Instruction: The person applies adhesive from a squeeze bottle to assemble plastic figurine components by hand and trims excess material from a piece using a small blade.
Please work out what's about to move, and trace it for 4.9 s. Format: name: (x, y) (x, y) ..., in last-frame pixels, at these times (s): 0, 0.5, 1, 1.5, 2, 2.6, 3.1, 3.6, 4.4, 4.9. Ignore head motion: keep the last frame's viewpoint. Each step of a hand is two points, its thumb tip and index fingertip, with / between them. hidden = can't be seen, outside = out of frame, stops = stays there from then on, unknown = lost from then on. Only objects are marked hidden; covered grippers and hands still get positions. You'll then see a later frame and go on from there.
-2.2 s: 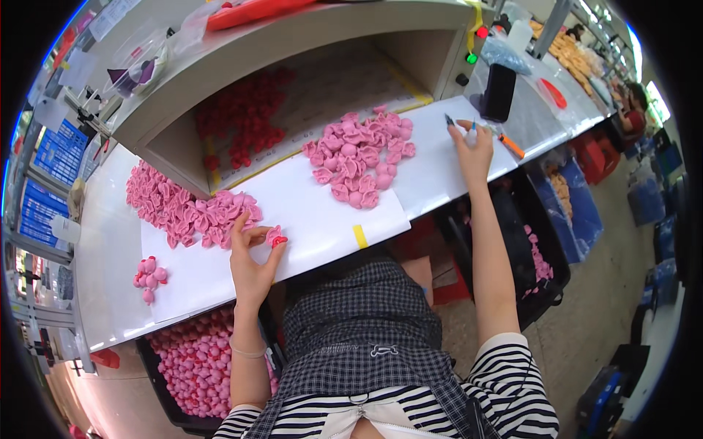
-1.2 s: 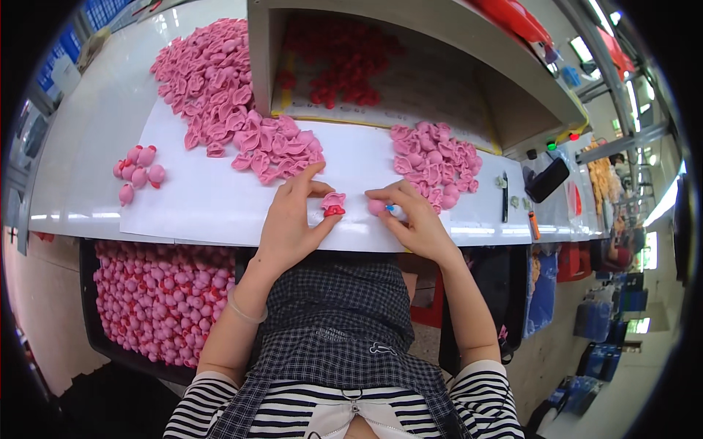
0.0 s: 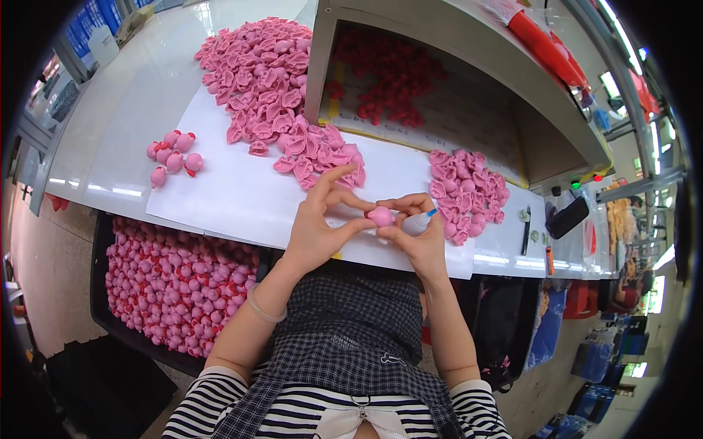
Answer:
glue squeeze bottle with blue tip: (416, 223) (406, 217) (403, 225) (394, 223) (398, 223) (393, 217) (402, 139) (407, 160) (409, 224) (402, 225)
pink figurine body with red feet: (377, 218) (370, 208) (371, 215) (364, 217) (365, 213) (367, 210) (270, 183) (202, 157) stops
round pink half shell: (382, 216) (370, 205) (368, 213) (360, 216) (362, 212) (370, 208) (271, 180) hidden hidden hidden
small red feet piece: hidden hidden hidden hidden hidden hidden hidden (389, 149) (379, 212) (378, 215)
left hand: (370, 224)/(358, 169) (357, 212)/(343, 170) (360, 226)/(369, 202) (356, 226)/(355, 210) (363, 226)/(362, 204) (362, 223)/(379, 195) (279, 190)/(272, 173) (255, 162)/(254, 141) (364, 221)/(366, 212) (367, 222)/(359, 208)
right hand: (380, 224)/(396, 203) (376, 214)/(380, 202) (361, 224)/(385, 204) (354, 227)/(382, 202) (354, 226)/(387, 194) (365, 214)/(379, 193) (378, 139)/(385, 133) (383, 151)/(389, 143) (377, 218)/(385, 197) (369, 233)/(376, 204)

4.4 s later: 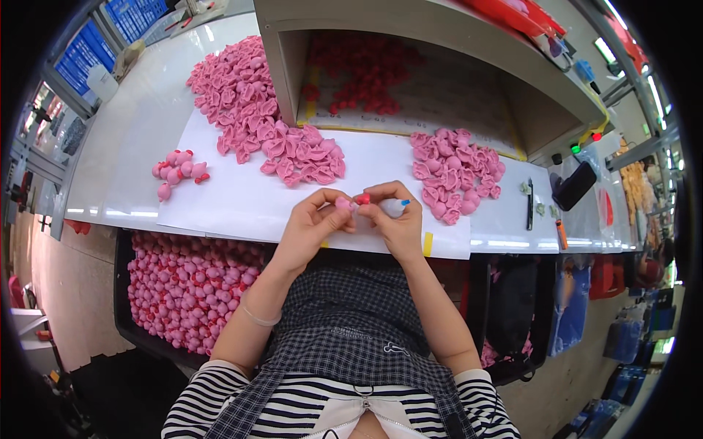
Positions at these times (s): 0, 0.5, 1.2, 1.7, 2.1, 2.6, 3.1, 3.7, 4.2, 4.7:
glue squeeze bottle with blue tip: (393, 207) (385, 209) (395, 190) (399, 192) (395, 193) (399, 189) (410, 193) (437, 185) (418, 193) (407, 198)
left hand: (344, 209)/(348, 201) (350, 210)/(343, 199) (345, 214)/(340, 177) (360, 217)/(344, 173) stops
right hand: (360, 206)/(366, 185) (354, 220)/(357, 192) (389, 200)/(390, 185) (392, 190)/(398, 184) (383, 195)/(391, 190) (386, 192)/(393, 186) (401, 193)/(407, 190) (419, 189)/(428, 171) (396, 207)/(409, 182) (387, 201)/(392, 188)

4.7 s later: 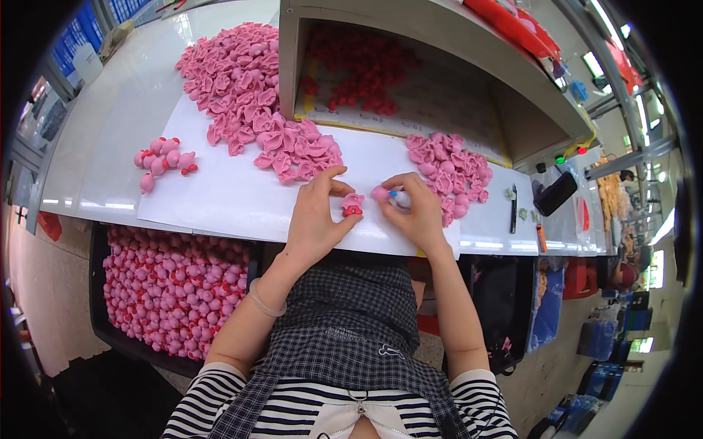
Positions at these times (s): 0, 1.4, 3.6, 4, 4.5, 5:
glue squeeze bottle with blue tip: (401, 199) (390, 203) (368, 209) (369, 207) (386, 208) (388, 209)
pink figurine body with red feet: (353, 205) (351, 199) (339, 206) (339, 202) (348, 201) (359, 203)
round pink half shell: (380, 194) (353, 197) (342, 204) (342, 199) (353, 198) (360, 203)
left hand: (356, 216)/(344, 171) (339, 198)/(322, 168) (342, 210)/(345, 195) (338, 209)/(338, 192) (350, 213)/(353, 191) (351, 213)/(358, 195)
right hand: (381, 202)/(387, 189) (359, 198)/(363, 196) (350, 207)/(360, 197) (342, 210)/(359, 204) (354, 210)/(367, 198) (354, 210)/(375, 197)

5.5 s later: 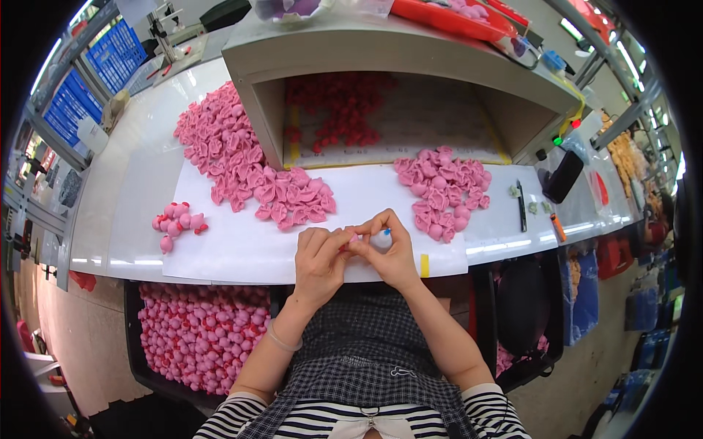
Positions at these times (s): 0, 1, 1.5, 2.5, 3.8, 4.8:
glue squeeze bottle with blue tip: (381, 239) (385, 235) (382, 239) (353, 162) (384, 241) (389, 233)
pink figurine body with red feet: (356, 238) (349, 238) (350, 237) (267, 227) (206, 224) (206, 224)
round pink half shell: (357, 237) (353, 235) (351, 236) (269, 226) hidden hidden
pink figurine body with red feet: hidden hidden hidden hidden (341, 253) (352, 232)
left hand: (348, 249)/(349, 233) (348, 246)/(347, 226) (348, 247)/(346, 232) (275, 231)/(263, 224) (349, 259)/(341, 251) (343, 241)/(349, 222)
right hand: (351, 243)/(374, 234) (354, 244)/(372, 230) (351, 243)/(369, 231) (336, 166)/(334, 156) (356, 254)/(354, 241) (372, 248)/(368, 220)

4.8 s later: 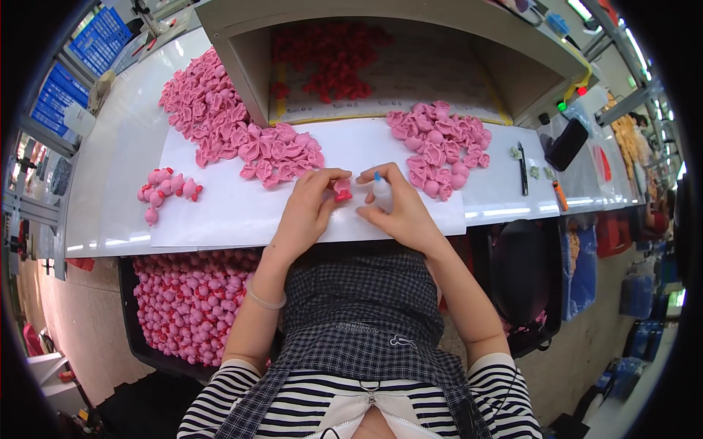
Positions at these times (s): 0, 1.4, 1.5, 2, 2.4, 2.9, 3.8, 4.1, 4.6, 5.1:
glue squeeze bottle with blue tip: (381, 190) (379, 175) (386, 175) (393, 180) (397, 188) (389, 195) (379, 196) (441, 206) (528, 186) (388, 112)
pink figurine body with red feet: (342, 189) (340, 195) (339, 194) (340, 195) (344, 196) (362, 191) (362, 189) (370, 190) stops
small red feet piece: (344, 195) (341, 201) (340, 201) (342, 201) (346, 201) (367, 196) (366, 195) (373, 194) stops
left hand: (332, 199)/(338, 178) (350, 209)/(325, 162) (348, 209)/(324, 163) (348, 208)/(330, 163) (351, 208)/(335, 163) (366, 211)/(336, 152) (297, 239)/(293, 216) (294, 210)/(301, 208) (275, 208)/(282, 199) (369, 219)/(337, 168)
right hand: (363, 205)/(358, 176) (367, 177)/(377, 173) (373, 177)/(382, 173) (382, 178)/(390, 173) (384, 187)/(395, 181) (355, 203)/(374, 181) (361, 204)/(384, 162) (416, 200)/(428, 187) (515, 170)/(515, 167) (389, 115)/(397, 106)

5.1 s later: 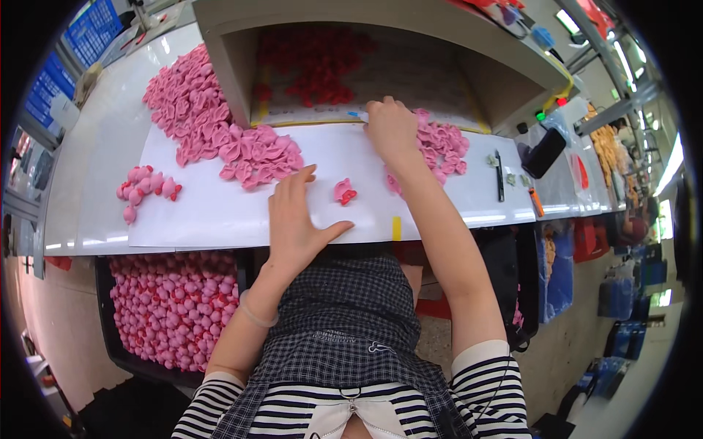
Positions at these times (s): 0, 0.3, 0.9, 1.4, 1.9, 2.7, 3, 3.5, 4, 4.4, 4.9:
glue squeeze bottle with blue tip: (365, 117) (372, 134) (370, 122) (376, 164) (366, 206) (375, 202) (367, 206) (366, 206) (371, 204) (369, 201) (360, 206)
pink figurine body with red feet: (345, 192) (341, 193) (327, 205) (327, 204) (329, 206) (338, 202) (333, 204) (331, 203) (331, 203) (330, 202) (320, 206)
small red feet piece: (348, 198) (345, 198) (328, 211) (328, 211) (327, 213) (327, 201) hidden hidden hidden hidden hidden
round pink half shell: hidden hidden hidden (354, 171) (330, 201) (341, 200) (332, 203) (330, 202) (330, 202) (328, 201) (317, 205)
left hand: (344, 223)/(313, 172) (350, 204)/(334, 178) (331, 219)/(317, 173) (331, 215)/(312, 165) (337, 216)/(312, 164) (326, 209)/(299, 160) (319, 213)/(291, 167) (318, 209)/(298, 178) (318, 210)/(314, 203) (321, 211)/(313, 202) (321, 217)/(318, 198)
right hand: (366, 120)/(373, 112) (371, 140)/(374, 128) (365, 128)/(372, 115) (365, 176)/(366, 158) (344, 211)/(338, 192) (340, 214)/(357, 173) (333, 217)/(357, 169) (330, 215)/(356, 178) (334, 211)/(343, 202) (332, 208)/(346, 197) (318, 218)/(342, 188)

